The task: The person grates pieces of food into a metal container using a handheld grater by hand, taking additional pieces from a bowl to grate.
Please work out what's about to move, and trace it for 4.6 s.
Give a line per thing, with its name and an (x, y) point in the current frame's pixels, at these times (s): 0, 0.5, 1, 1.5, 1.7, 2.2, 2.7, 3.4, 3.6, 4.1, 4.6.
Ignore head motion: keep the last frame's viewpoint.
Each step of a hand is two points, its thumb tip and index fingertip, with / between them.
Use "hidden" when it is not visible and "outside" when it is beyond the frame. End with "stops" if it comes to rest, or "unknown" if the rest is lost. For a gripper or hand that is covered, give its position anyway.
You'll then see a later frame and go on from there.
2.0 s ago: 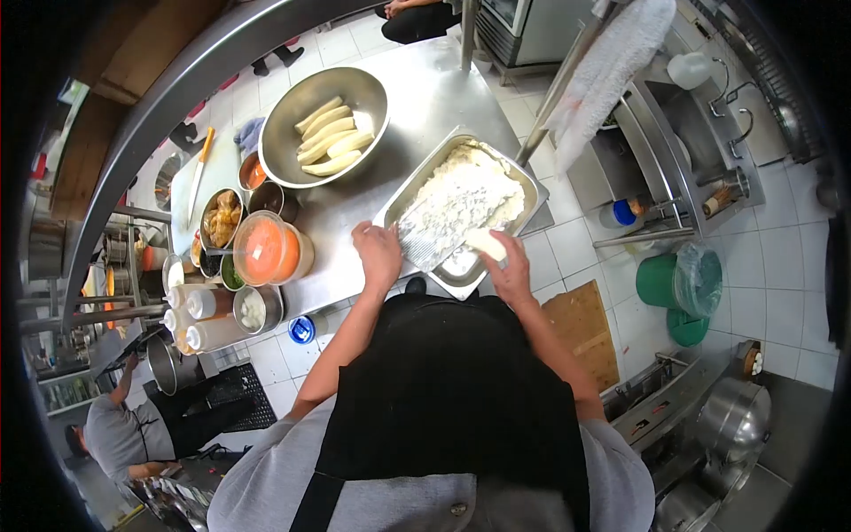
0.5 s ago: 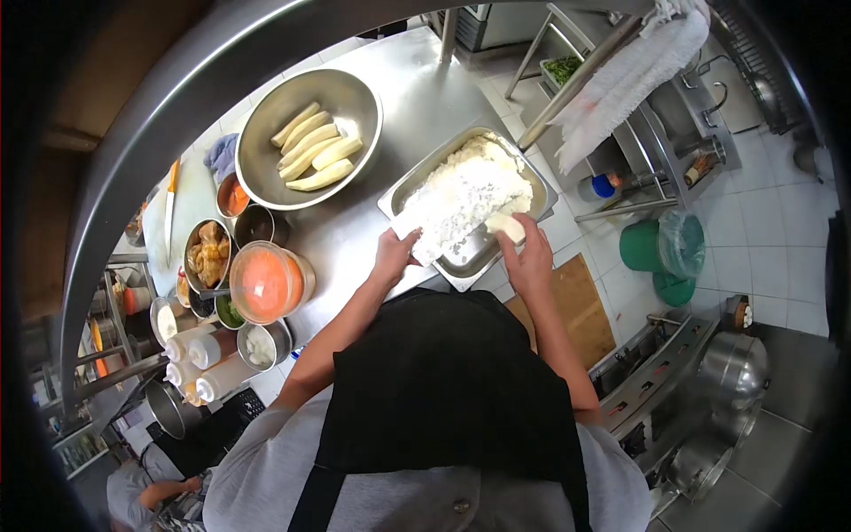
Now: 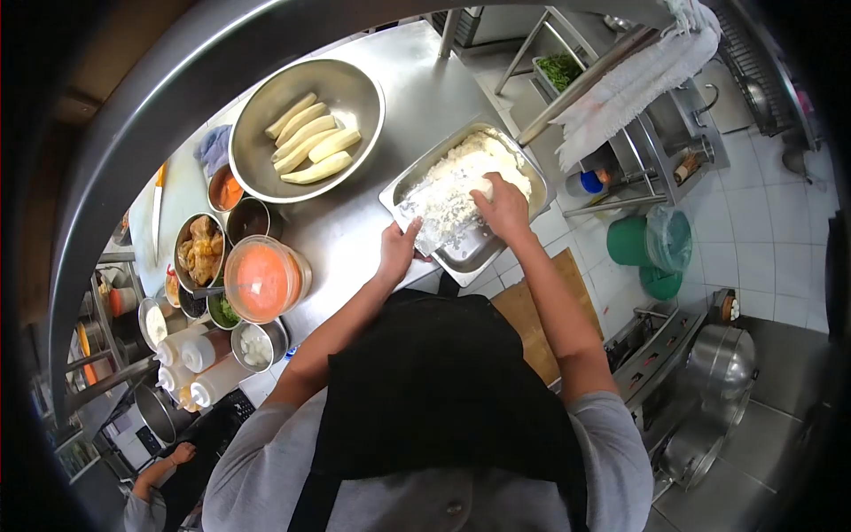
peeled plantain piece: (484, 189) (473, 196) (467, 191) (482, 189) (438, 223) (496, 183) (439, 226) (431, 222) (481, 190) (464, 213) (490, 203)
left hand: (420, 219)/(423, 218) (422, 227)/(427, 223) (422, 224)/(426, 220) (422, 228)/(426, 226) (421, 225)/(425, 221) (418, 239)/(423, 237) (417, 233)/(422, 231) stops
right hand: (473, 189)/(486, 175) (464, 200)/(476, 184) (458, 195)/(472, 181) (474, 193)/(487, 176) (435, 229)/(443, 209) (483, 184)/(494, 170) (446, 224)/(455, 208) (427, 230)/(432, 205) (475, 194)/(481, 176) (459, 219)/(471, 200) (484, 207)/(496, 194)

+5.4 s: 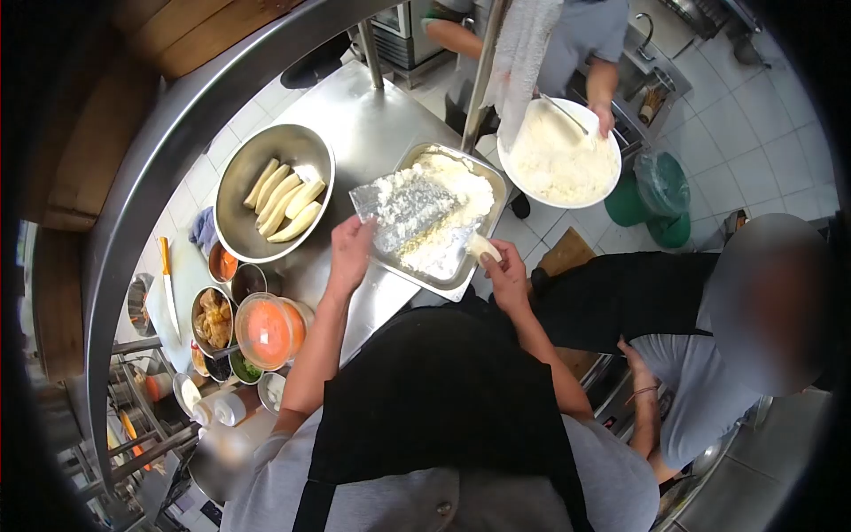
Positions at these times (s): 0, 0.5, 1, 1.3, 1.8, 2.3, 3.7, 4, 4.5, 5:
flat metal grater: (407, 206) (363, 193) (356, 205) (358, 206) (353, 205) (356, 208) (364, 241) (355, 246) (345, 252) (343, 246)
peeled plantain piece: (484, 249) (465, 263) (438, 280) (429, 286) (423, 291) (416, 296) (390, 204) (377, 203) (409, 198) (407, 203)
left hand: (376, 216)/(381, 225) (306, 218)/(309, 202) (304, 219)/(311, 211) (311, 219)/(315, 218) (308, 218)/(312, 213) (310, 222)/(313, 214) (347, 258)/(356, 253) (344, 259)/(345, 262) (328, 270)/(333, 269) (320, 262)/(326, 258)
right hand: (483, 254)/(487, 241) (464, 268)/(468, 252) (440, 286)/(442, 268) (431, 292)/(432, 271) (426, 299)/(427, 277) (419, 305)/(420, 280) (394, 213)/(398, 186) (379, 210)/(379, 183) (409, 197)/(413, 176) (412, 202)/(412, 181)

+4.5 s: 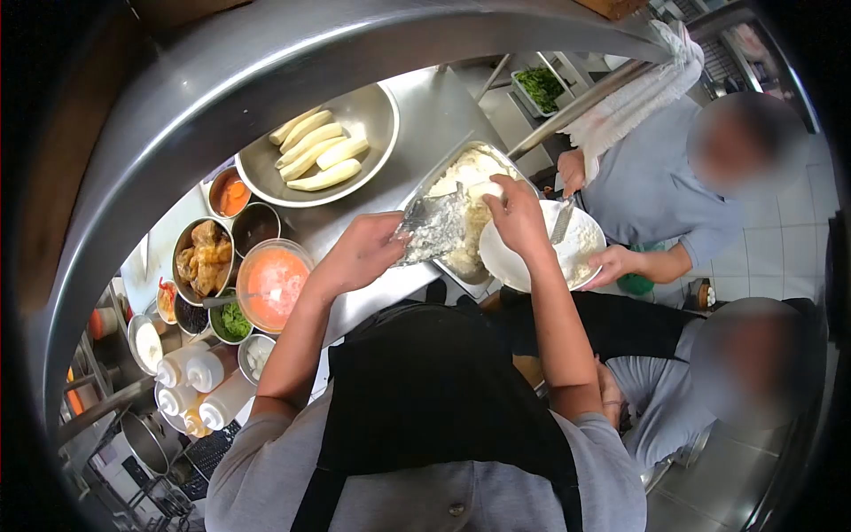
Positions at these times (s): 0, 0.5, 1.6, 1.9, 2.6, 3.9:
flat metal grater: (433, 226) (429, 219) (412, 217) (413, 218) (462, 214) (452, 220)
peeled plantain piece: (485, 193) (485, 198) (508, 177) (509, 192) (531, 214) (488, 201)
left hand: (410, 239)/(409, 239) (398, 227)/(402, 226) (374, 222)/(383, 220) (377, 223)/(388, 217) (440, 231)/(442, 240) (428, 234)/(425, 239)
right hand: (488, 192)/(494, 174) (492, 199)/(497, 179) (514, 181)/(521, 163) (513, 195)/(520, 179) (535, 218)/(536, 206) (478, 206)/(492, 196)

